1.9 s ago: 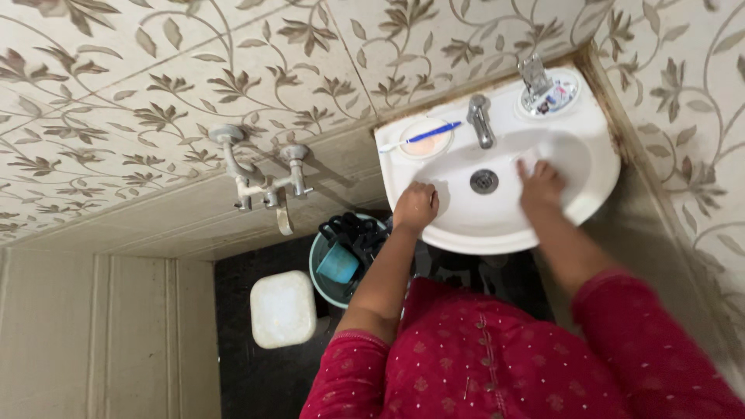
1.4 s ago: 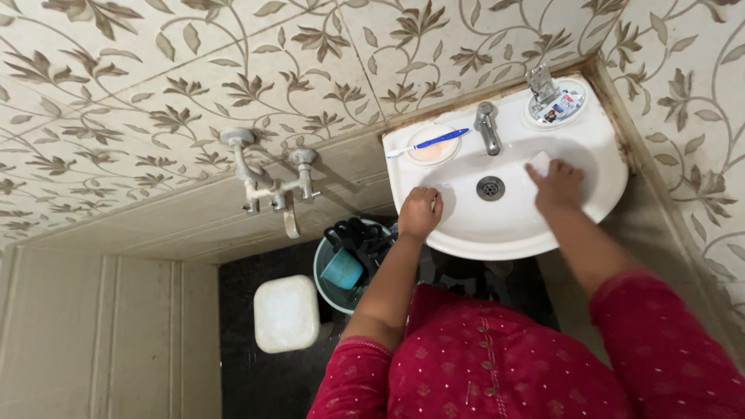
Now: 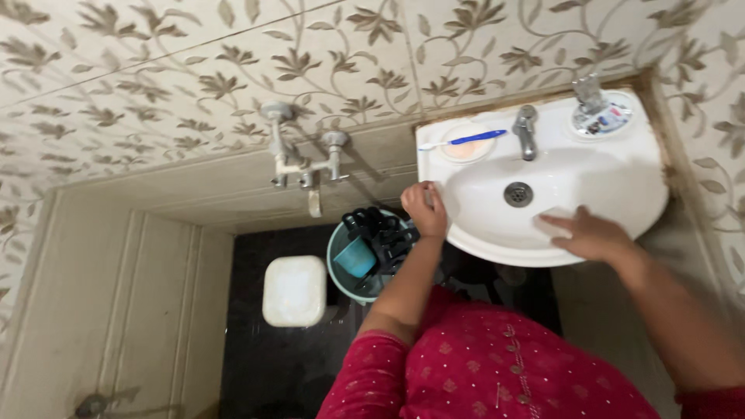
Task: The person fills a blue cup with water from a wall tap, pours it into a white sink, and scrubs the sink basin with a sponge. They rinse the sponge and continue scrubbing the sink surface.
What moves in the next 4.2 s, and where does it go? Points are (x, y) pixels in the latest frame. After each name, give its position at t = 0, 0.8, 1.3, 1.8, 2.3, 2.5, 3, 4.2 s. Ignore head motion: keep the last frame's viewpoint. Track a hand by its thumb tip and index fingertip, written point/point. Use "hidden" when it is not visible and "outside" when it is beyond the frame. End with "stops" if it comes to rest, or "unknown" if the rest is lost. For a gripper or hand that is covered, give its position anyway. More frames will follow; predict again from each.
white rectangular scrubbing sponge: (556, 225) (478, 227) (456, 209) (514, 204) (463, 142) (483, 123) (465, 121) (419, 139)
white soap dish with blue toothbrush: (466, 143) (466, 143) (466, 143) (481, 141) (391, 169) (378, 180) (380, 183) (386, 176)
left hand: (433, 190)/(431, 187) (402, 216)/(400, 204) (464, 174)/(449, 137) (481, 169)/(480, 116) (407, 192)/(387, 147) (393, 202)/(370, 159) (394, 205)/(371, 162) (397, 199)/(377, 155)
right hand: (549, 240)/(536, 214) (479, 248)/(459, 223) (448, 223)/(447, 197) (505, 219)/(515, 190) (460, 163)/(464, 134) (460, 145)/(472, 114) (446, 142)/(461, 111) (415, 159)/(414, 130)

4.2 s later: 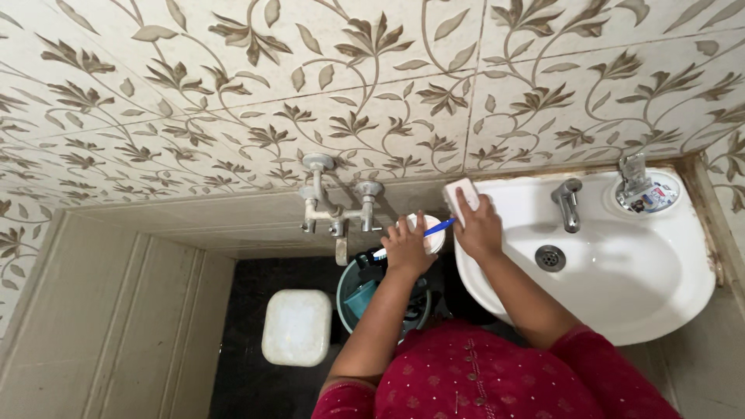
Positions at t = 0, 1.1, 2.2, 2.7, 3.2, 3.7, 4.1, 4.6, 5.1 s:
white rectangular scrubbing sponge: (463, 200) (486, 247) (520, 203) (519, 224) (508, 221) (514, 215) (540, 204) (539, 207) (534, 207)
white soap dish with blue toothbrush: (425, 234) (433, 236) (453, 234) (455, 231) (463, 225) (447, 220) (446, 218) (451, 219) (432, 218)
left hand: (435, 260)/(418, 211) (443, 262)/(426, 211) (463, 260)/(447, 209) (467, 255)/(450, 206) (473, 250)/(456, 199) (460, 243)/(441, 195) (457, 244)/(439, 194) (464, 243)/(445, 194) (444, 245)/(428, 196)
right hand: (457, 219)/(460, 191) (484, 265)/(473, 238) (502, 221)/(513, 191) (504, 238)/(515, 207) (496, 239)/(505, 209) (498, 232)/(507, 201) (516, 222)/(526, 191) stops

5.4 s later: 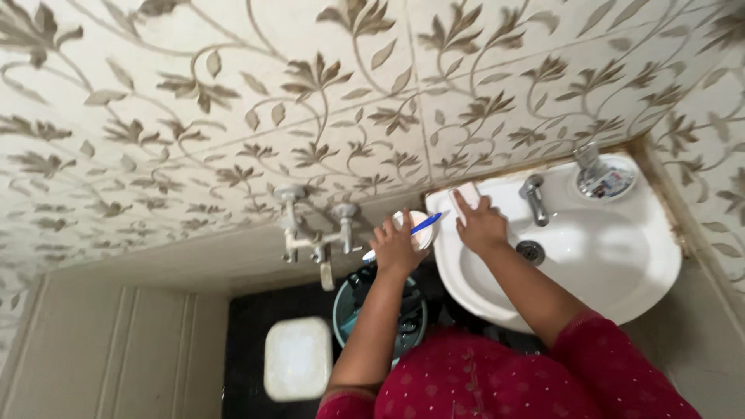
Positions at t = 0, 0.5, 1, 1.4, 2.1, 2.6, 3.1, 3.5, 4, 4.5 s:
white rectangular scrubbing sponge: (466, 201) (476, 199) (494, 203) (518, 230) (534, 249) (587, 263) (590, 262) (592, 255) stops
white soap dish with blue toothbrush: (413, 230) (434, 223) (459, 208) (482, 193) (479, 201) (472, 204) stops
left hand: (426, 255)/(404, 209) (448, 247)/(425, 199) (471, 235)/(455, 183) (493, 218)/(482, 169) (487, 231)/(480, 177) (590, 225)/(554, 182) (624, 207)/(584, 175) (621, 192)/(564, 149) (612, 196)/(580, 151) (611, 205)/(584, 155)
right hand: (459, 224)/(458, 193) (465, 223)/(467, 196) (474, 227)/(484, 203) (503, 250)/(507, 216) (525, 267)/(546, 236) (569, 278)/(602, 247) (570, 271)/(604, 244) (574, 267)/(606, 240) stops

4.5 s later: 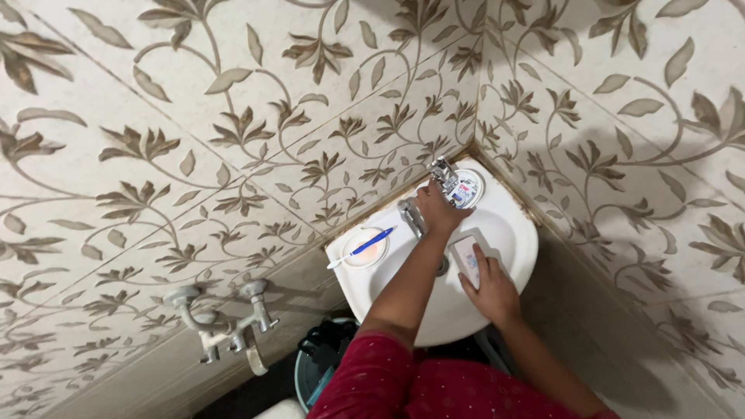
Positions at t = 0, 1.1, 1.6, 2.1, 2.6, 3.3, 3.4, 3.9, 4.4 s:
white rectangular scrubbing sponge: (468, 258) (442, 201) (482, 205) (437, 227) (437, 227) (477, 192) (471, 185) (477, 190) (477, 192)
white dish with crumpled toothpaste tube: (461, 189) (367, 302) (371, 300) (370, 302) (366, 304) (365, 303) (372, 298) (410, 264) (425, 245)
left hand: (470, 212)/(433, 180) (384, 328)/(341, 291) (387, 327)/(344, 288) (387, 327)/(343, 290) (383, 328)/(338, 293) (383, 326)/(339, 290) (388, 323)/(344, 287) (420, 294)/(379, 250) (434, 274)/(396, 230)
right hand: (461, 276)/(476, 245) (441, 216)/(441, 191) (476, 221)/(482, 199) (440, 248)/(430, 220) (440, 249)/(432, 219) (464, 216)/(463, 184) (462, 208)/(461, 177) (465, 216)/(467, 184) (468, 216)/(473, 183)

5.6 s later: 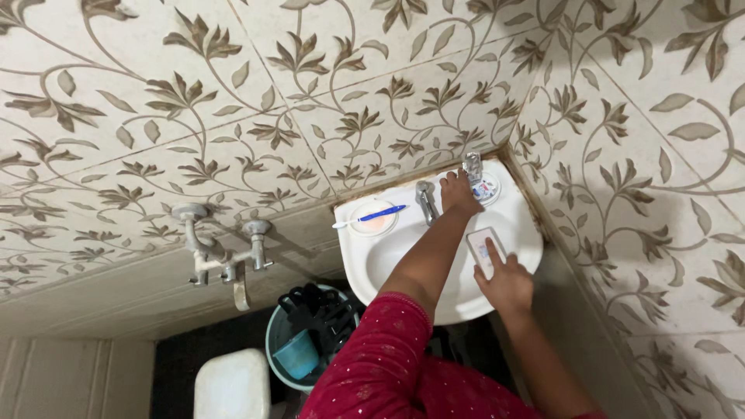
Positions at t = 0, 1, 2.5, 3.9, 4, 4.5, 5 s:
white rectangular scrubbing sponge: (487, 250) (487, 251) (471, 256) (464, 242) (446, 250) (474, 241) (458, 261)
left hand: (483, 210)/(460, 172) (453, 261)/(451, 234) (384, 278)/(384, 274) (386, 288)/(385, 286) (387, 288)/(386, 284) (387, 286)/(384, 287) (385, 282)/(383, 284)
right hand: (478, 266)/(490, 237) (476, 272)/(490, 243) (467, 277)/(450, 261) (463, 264)/(451, 242) (440, 271)/(435, 244) (479, 264)/(460, 243) (458, 278)/(445, 257)

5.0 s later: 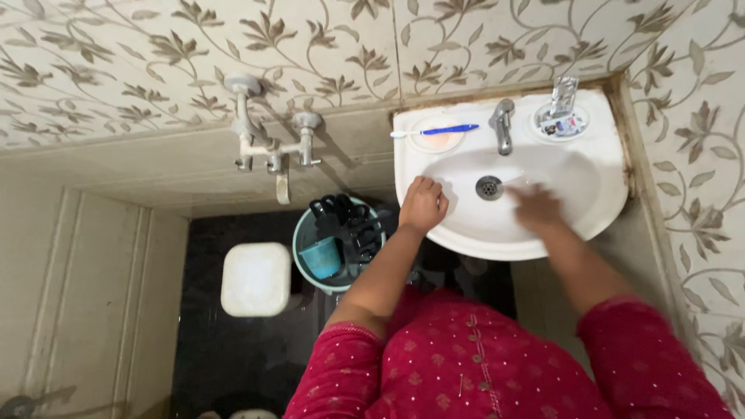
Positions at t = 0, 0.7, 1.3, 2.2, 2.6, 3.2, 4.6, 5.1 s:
white rectangular scrubbing sponge: (518, 192) (536, 178) (549, 179) (484, 208) (502, 190) (477, 169) (516, 169) (534, 165)
right hand: (512, 210)/(503, 186) (525, 201)/(518, 175) (540, 205)/(528, 181) (483, 223)/(483, 198) (495, 194)/(519, 175) (467, 168)/(495, 165) (517, 156)/(524, 162) (532, 157)/(527, 163)

